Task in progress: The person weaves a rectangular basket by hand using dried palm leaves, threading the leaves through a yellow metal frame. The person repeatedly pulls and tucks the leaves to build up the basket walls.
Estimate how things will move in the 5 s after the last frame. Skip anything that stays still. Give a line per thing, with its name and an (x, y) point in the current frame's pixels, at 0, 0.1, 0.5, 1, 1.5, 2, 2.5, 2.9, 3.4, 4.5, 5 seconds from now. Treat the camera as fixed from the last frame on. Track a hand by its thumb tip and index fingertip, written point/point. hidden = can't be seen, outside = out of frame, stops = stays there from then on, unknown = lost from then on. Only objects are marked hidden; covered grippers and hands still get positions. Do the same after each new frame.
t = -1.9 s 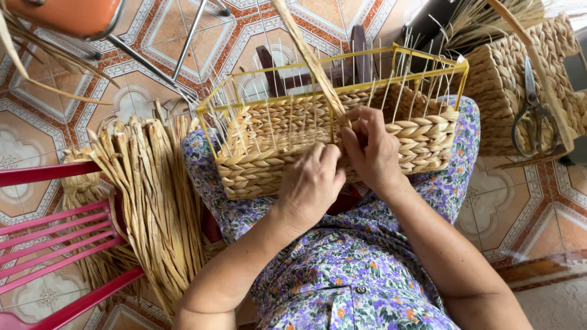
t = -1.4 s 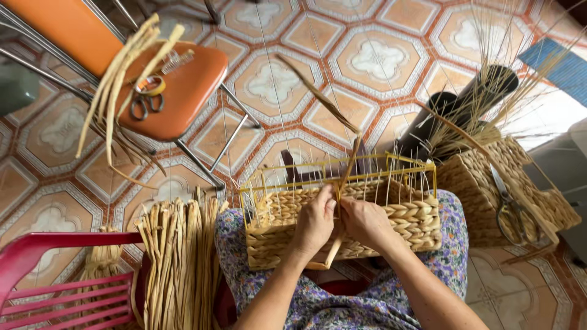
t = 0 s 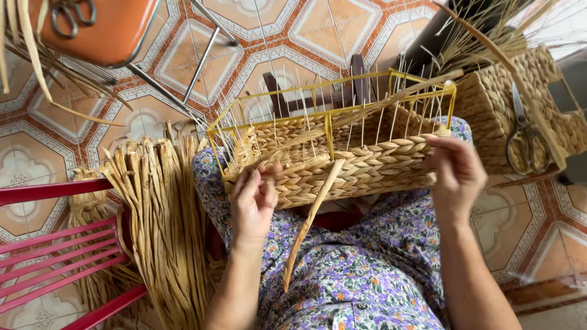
woven basket with yellow metal frame: (332, 147) (333, 145) (335, 145) (336, 145) (347, 144) (346, 142) (347, 137) (349, 137) (345, 137) (343, 145) (351, 140)
dried palm leaf strand: (335, 124) (326, 131) (303, 146) (240, 186) (247, 199) (190, 201) (190, 201) (191, 197) (249, 88) (206, 177) (207, 244)
dried palm leaf strand: (309, 220) (309, 220) (309, 220) (309, 220) (309, 220) (281, 154) (298, 149) (252, 169) (237, 174) (282, 142) (277, 157)
left hand: (260, 171)/(272, 171) (271, 180)/(283, 177) (228, 188)/(247, 197) (195, 207)/(208, 204) (276, 229)/(274, 214) (291, 137)/(315, 143) (336, 168)/(334, 155) (298, 167)/(305, 153) (315, 141)/(314, 146) (305, 162)/(296, 156) (310, 169)/(309, 163)
right hand: (435, 147)/(431, 141) (456, 147)/(456, 143) (454, 148)/(462, 144) (455, 146)/(461, 145) (423, 147)/(419, 142) (335, 156)/(333, 143) (340, 147)/(337, 144) (335, 152)/(332, 143) (328, 146)/(327, 138) (311, 149)/(311, 141) (312, 148)/(310, 144)

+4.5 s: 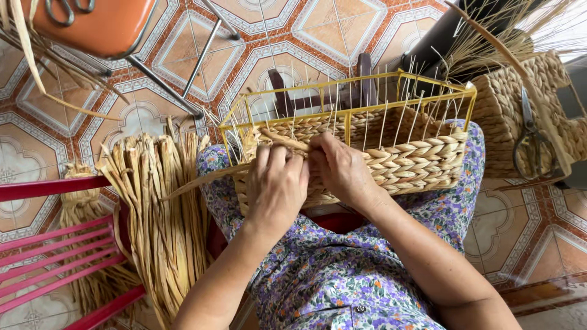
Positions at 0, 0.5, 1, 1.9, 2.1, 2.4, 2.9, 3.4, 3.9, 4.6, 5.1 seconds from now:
woven basket with yellow metal frame: (349, 147) (352, 143) (351, 141) (354, 142) (356, 147) (359, 149) (356, 155) (359, 147) (355, 150) (336, 154) (336, 154)
dried palm leaf strand: (209, 178) (210, 247) (210, 247) (138, 145) (185, 184) (285, 177) (194, 225) (199, 229) (274, 194) (262, 204) (262, 204)
dried palm leaf strand: (286, 142) (281, 157) (264, 166) (234, 175) (227, 177) (217, 180) (297, 170) (292, 136) (274, 170) hidden hidden
left hand: (311, 163)/(301, 157) (316, 171)/(314, 164) (290, 191)/(288, 160) (303, 161)/(312, 158) (290, 165)/(275, 141) (274, 170)/(262, 163) (274, 185)/(280, 169) (284, 154)/(281, 148) (265, 174)/(256, 169) (180, 183)/(177, 180) (126, 145)/(127, 147)
right hand: (316, 150)/(317, 142) (316, 149)/(314, 145) (314, 148)/(317, 141) (308, 154)/(305, 144) (304, 154)/(298, 146) (302, 158)/(303, 149) (306, 159)/(308, 149) (299, 154)/(299, 148) (291, 162)/(287, 158) (387, 148)/(381, 151) (383, 156)/(378, 158)

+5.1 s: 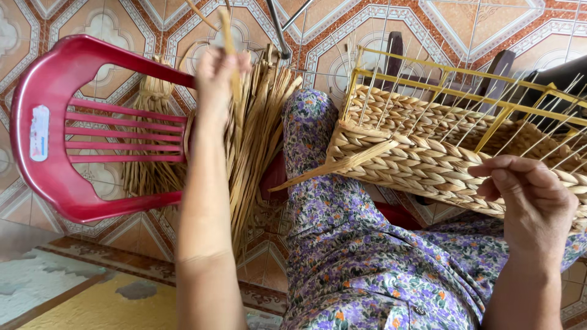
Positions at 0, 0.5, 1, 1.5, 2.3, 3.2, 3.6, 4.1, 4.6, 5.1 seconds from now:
woven basket with yellow metal frame: (463, 145) (463, 145) (488, 147) (486, 146) (493, 148) (490, 146) (487, 146) (496, 147) (490, 151) (491, 149)
dried palm leaf strand: (335, 166) (335, 166) (335, 166) (335, 166) hidden (264, 115) (270, 147) (262, 162) (262, 162) (249, 126)
dried palm leaf strand: (232, 69) (244, 98) (263, 143) (264, 132) (223, 145) (235, 171) (238, 164) (219, 55) (364, 53) (314, 54)
left hand: (230, 55)/(229, 58) (245, 64)/(217, 21) (389, 141)/(388, 132) (388, 143)/(385, 132) (354, 138)/(354, 130) (350, 131)/(346, 116) (356, 150)/(361, 126) (360, 128)/(356, 119) (339, 89)/(362, 99) (381, 145)/(378, 140)
right hand: (499, 170)/(491, 169) (466, 165)/(460, 156) (408, 136)/(413, 132) (402, 163)/(408, 157) (393, 139)/(396, 125) (380, 130)/(378, 123) (398, 124)/(393, 113) (368, 131)/(372, 118) (381, 125)/(390, 116) (378, 120)/(377, 114)

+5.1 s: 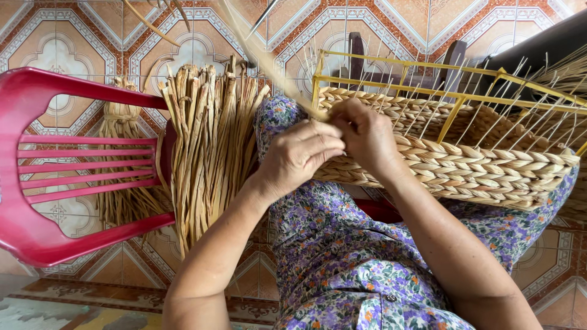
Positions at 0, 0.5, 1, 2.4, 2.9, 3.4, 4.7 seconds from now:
dried palm leaf strand: (205, 143) (182, 103) (154, 56) (293, 160) (293, 160) (304, 145) (556, 294)
dried palm leaf strand: (264, 62) (215, 142) (183, 147) (322, 82) (264, 123) (259, 121) (394, 162)
left hand: (342, 145)/(339, 140) (316, 147)/(314, 120) (307, 124)/(297, 114) (282, 112)/(287, 112) (239, 114)/(248, 114) (301, 157)/(295, 150) (282, 76)/(289, 76)
right hand: (339, 120)/(337, 114) (330, 120)/(335, 113) (315, 127)/(318, 116) (424, 112)/(356, 121) (420, 112)/(353, 118) (330, 125)/(329, 108) (473, 144)/(494, 141)

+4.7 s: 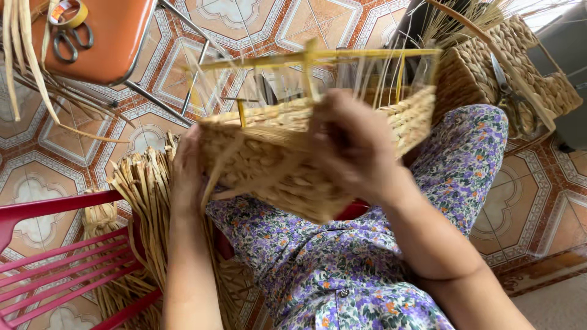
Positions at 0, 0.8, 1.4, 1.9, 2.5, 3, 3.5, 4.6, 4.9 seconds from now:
woven basket with yellow metal frame: (316, 133) (335, 144) (328, 143) (322, 143) (327, 144) (321, 144) (319, 144) (322, 141) (328, 141)
dried palm leaf strand: (220, 170) (220, 170) (220, 170) (220, 170) (220, 170) (267, 148) (312, 128) (276, 175) (289, 178)
dried palm leaf strand: (271, 174) (357, 221) (352, 213) (370, 214) (286, 217) (250, 232) (239, 253) (239, 253) (225, 232)
left hand: (189, 137)/(203, 132) (300, 214)/(286, 191) (349, 171)/(363, 156) (432, 159)/(416, 141) (349, 181)/(346, 161) (364, 192)/(358, 185) (364, 163)/(372, 146) (347, 191)/(355, 168) (342, 196)/(335, 177)
right hand: (321, 135)/(323, 129) (421, 167)/(421, 145) (410, 154)/(416, 144) (416, 145)/(424, 131) (400, 151)/(406, 148) (419, 150)/(421, 139) (396, 156)/(397, 148) (393, 151)/(399, 144) (376, 176)/(374, 160)

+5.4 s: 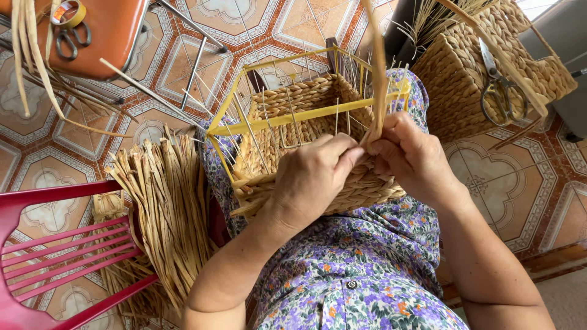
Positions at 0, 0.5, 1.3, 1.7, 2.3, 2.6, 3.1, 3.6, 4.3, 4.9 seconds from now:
woven basket with yellow metal frame: (312, 131) (310, 131) (306, 134) (310, 133) (311, 132) (307, 133) (309, 137) (316, 138) (318, 138) (320, 141)
dried palm leaf strand: (307, 177) (326, 182) (294, 137) (290, 155) (285, 180) (252, 189) (286, 205) (316, 219) stops
dried palm leaf strand: (378, 73) (209, 188) (172, 198) (211, 248) (308, 201) (266, 191) (191, 175) (324, 123) (381, 72) (424, 142)
left hand: (358, 156)/(350, 153) (306, 180)/(296, 177) (338, 177)/(320, 167) (357, 171)/(355, 163) (281, 187)/(279, 180) (310, 196)/(312, 163) (313, 198)/(301, 178) (318, 169)/(318, 158) (324, 158)/(325, 156) (325, 159)/(323, 163)
right hand: (373, 144)/(375, 134) (355, 149)/(359, 145) (349, 152)/(351, 144) (355, 145)/(356, 140) (346, 148)/(347, 147) (361, 144)/(359, 143) (333, 160)/(335, 148) (348, 179)/(333, 156) (354, 146)/(362, 114) (353, 145)/(366, 137)

